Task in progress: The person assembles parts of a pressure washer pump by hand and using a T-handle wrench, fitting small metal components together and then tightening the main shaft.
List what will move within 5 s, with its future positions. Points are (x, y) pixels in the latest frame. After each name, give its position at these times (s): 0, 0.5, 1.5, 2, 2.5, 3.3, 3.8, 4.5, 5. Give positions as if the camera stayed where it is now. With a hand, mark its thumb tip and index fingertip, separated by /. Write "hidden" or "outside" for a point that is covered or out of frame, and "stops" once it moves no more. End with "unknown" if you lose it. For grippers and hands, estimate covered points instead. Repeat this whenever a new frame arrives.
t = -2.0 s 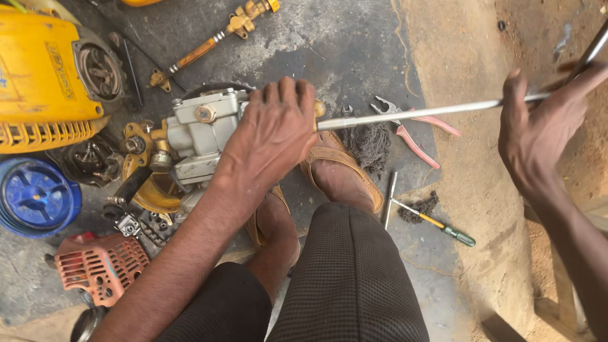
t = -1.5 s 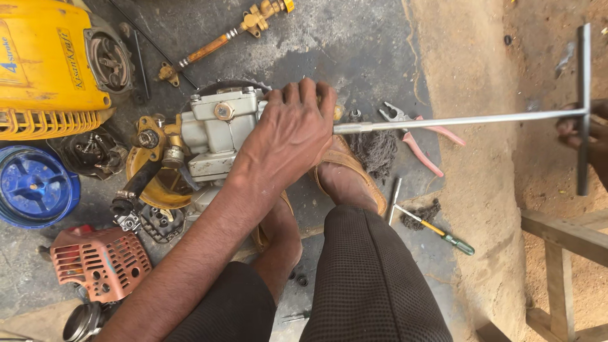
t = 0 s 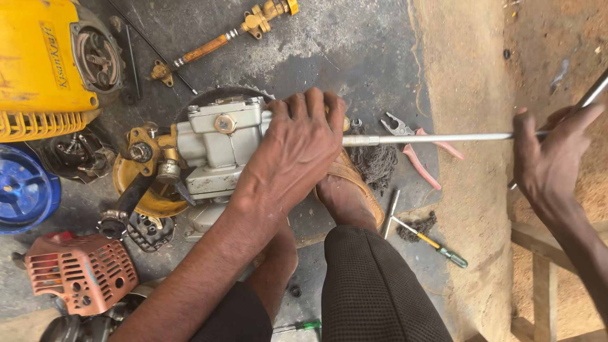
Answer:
silver pump with brass fittings: (226, 150) (231, 151) (224, 156) (227, 154) (235, 149) (256, 140) (270, 136) (288, 135) (280, 157)
long T-handle socket wrench: (456, 138) (457, 136) (451, 131) (456, 132) (463, 129) (476, 121) (496, 119) (524, 124) (506, 129)
left hand: (318, 119)/(315, 93) (318, 121)/(316, 90) (326, 145)/(309, 102) (326, 138)/(309, 103) (322, 126)/(314, 98) (334, 108)/(321, 88) (345, 103)/(323, 102) (361, 112)/(340, 98) (346, 146)/(344, 119)
right hand: (528, 118)/(566, 113) (569, 114)/(560, 102) (532, 103)/(537, 117) (559, 95)/(539, 121) (541, 115)/(540, 129) (557, 100)/(590, 87) (562, 110)/(584, 108) (520, 122)/(526, 128) (545, 107)/(542, 114)

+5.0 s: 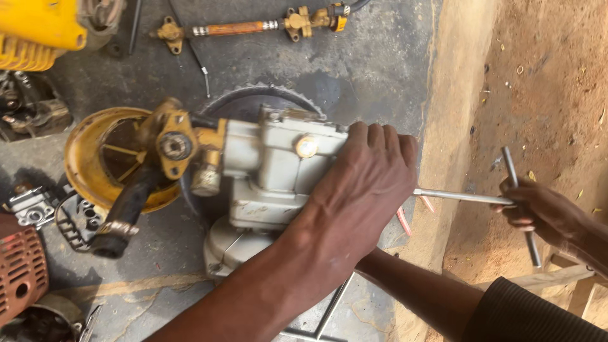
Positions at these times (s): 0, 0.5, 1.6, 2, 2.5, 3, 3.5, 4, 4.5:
silver pump with brass fittings: (288, 177) (262, 183) (251, 180) (253, 181) (251, 180) (253, 174) (255, 179) (254, 183) (303, 193)
long T-handle socket wrench: (465, 197) (490, 201) (491, 182) (488, 187) (481, 175) (482, 174) (467, 169) (449, 176) (415, 150)
left hand: (361, 184)/(368, 158) (342, 188)/(346, 150) (344, 191)/(373, 146) (341, 198)/(379, 152) (342, 199)/(375, 148) (340, 196)/(375, 150) (359, 162)/(370, 146) (354, 175)/(363, 157) (285, 150)/(276, 84)
right hand: (499, 188)/(495, 192) (331, 206)/(326, 205) (310, 215)/(307, 205) (307, 214)/(306, 204) (304, 215)/(306, 204) (318, 201)/(311, 193) (314, 205)/(308, 196) (309, 206)/(314, 186) (310, 195)/(305, 192)

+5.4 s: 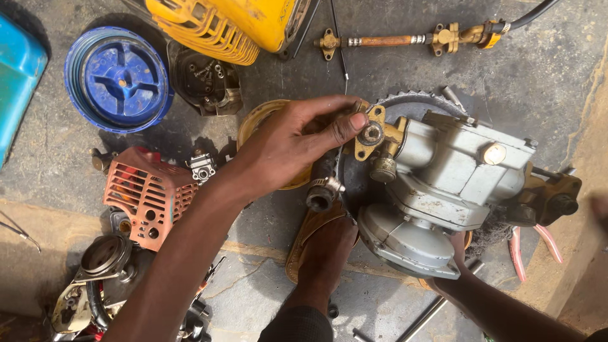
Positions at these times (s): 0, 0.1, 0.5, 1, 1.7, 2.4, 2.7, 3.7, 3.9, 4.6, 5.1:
silver pump with brass fittings: (456, 176) (459, 176) (474, 191) (466, 188) (469, 177) (464, 173) (458, 179) (453, 181) stops
long metal bolt: hidden hidden hidden hidden hidden hidden hidden (296, 150) (297, 149) (301, 153) (315, 155)
left hand: (359, 125)/(359, 109) (361, 126)/(359, 110) (380, 153)/(365, 129) (362, 143)/(355, 125) (315, 120)/(327, 111) (302, 130)/(299, 131) (293, 132)/(306, 117) (281, 151)/(286, 140) (283, 148)/(287, 140) (290, 152)/(295, 149) (310, 151)/(280, 172)
right hand: (448, 259)/(480, 166) (473, 277)/(516, 156) (446, 288)/(473, 149) (447, 280)/(461, 147) (470, 272)/(467, 130) (472, 271)/(455, 141) (461, 276)/(439, 157) (455, 291)/(430, 163) (450, 286)/(427, 165) (452, 279)/(425, 165) (455, 295)/(425, 165)

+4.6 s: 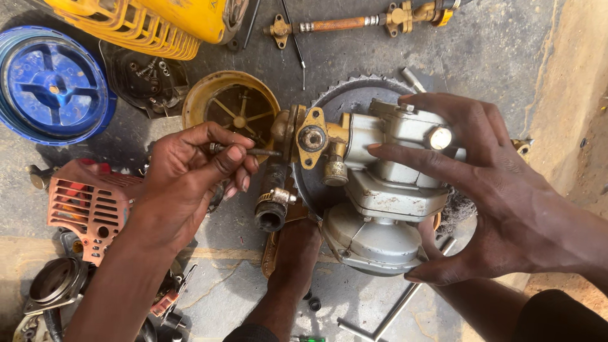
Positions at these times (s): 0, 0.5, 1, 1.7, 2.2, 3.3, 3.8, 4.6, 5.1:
silver pump with brass fittings: (409, 171) (409, 168) (419, 173) (397, 174) (390, 176) stops
long metal bolt: (255, 151) (269, 153) (282, 159) (248, 158) (229, 157) (224, 156) (237, 159) (244, 159) (244, 160)
left hand: (242, 152)/(248, 148) (262, 149)/(234, 174) (277, 155)/(254, 171) (259, 149)/(263, 142) (226, 166)/(224, 145) (213, 164)/(209, 149) (220, 164)/(219, 154) (234, 164)/(230, 148) (237, 161)/(235, 140)
right hand: (416, 265)/(378, 153) (420, 280)/(380, 153) (432, 274)/(387, 160) (408, 284)/(357, 174) (401, 290)/(358, 171) (386, 291)/(356, 174) (384, 286)/(354, 173) (394, 289)/(357, 170) (385, 279)/(353, 161)

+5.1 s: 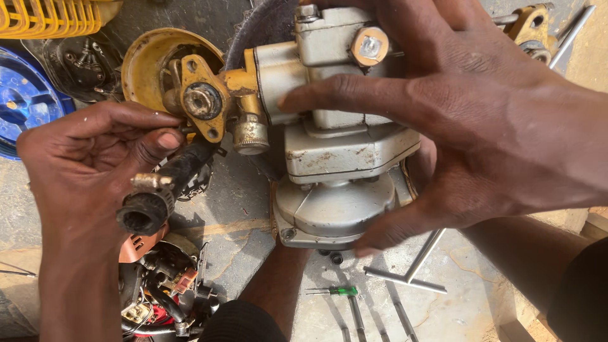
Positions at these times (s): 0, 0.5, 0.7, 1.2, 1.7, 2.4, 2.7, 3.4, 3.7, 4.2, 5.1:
silver pump with brass fittings: (350, 109) (352, 104) (357, 103) (364, 99) (356, 102) (349, 102) (344, 108) (360, 103) (361, 112) (359, 124) (363, 100)
long metal bolt: (186, 131) (185, 127) (189, 129) (197, 129) (195, 131) (199, 128) stops
left hand: (179, 134)/(165, 111) (190, 128)/(172, 114) (178, 141)/(162, 125) (186, 132)/(181, 117) (183, 138)/(176, 119) (183, 140)/(179, 118) (187, 142)/(182, 116) (183, 135)/(174, 111) (182, 134)/(174, 111) (185, 137)/(178, 113) (185, 134)/(186, 119)
right hand: (371, 237)/(295, 103) (344, 187)/(281, 76) (346, 184)/(288, 75) (347, 180)/(298, 70) (341, 182)/(288, 78) (316, 96)/(272, 36) (261, 112)/(252, 55) (286, 118)/(261, 64) (306, 108)/(261, 60) (293, 115)/(266, 69) (255, 54)/(242, 20)

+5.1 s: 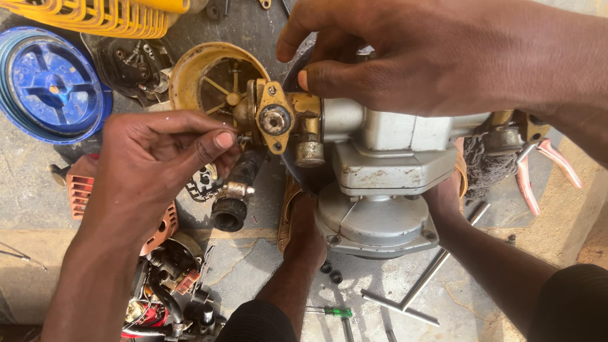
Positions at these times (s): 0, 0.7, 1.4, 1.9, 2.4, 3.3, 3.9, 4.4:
silver pump with brass fittings: (399, 135) (400, 133) (406, 128) (406, 128) (410, 127) (410, 130) (424, 115) (417, 121)
long metal bolt: (243, 139) (247, 139) (245, 137) (248, 137) (252, 135) (255, 135) hidden hidden
left hand: (228, 143)/(231, 129) (237, 145)/(233, 130) (234, 143)/(239, 125) (239, 143)/(241, 129) (248, 146)/(245, 127) (246, 143)/(248, 135) (209, 100)/(221, 89) (212, 103)/(233, 86)
right hand: (315, 85)/(303, 52) (318, 90)/(300, 58) (344, 33)/(333, 37) (322, 43)/(311, 27) (331, 91)/(332, 72) (322, 86)/(322, 65) (353, 80)/(350, 69) (339, 81)/(339, 79)

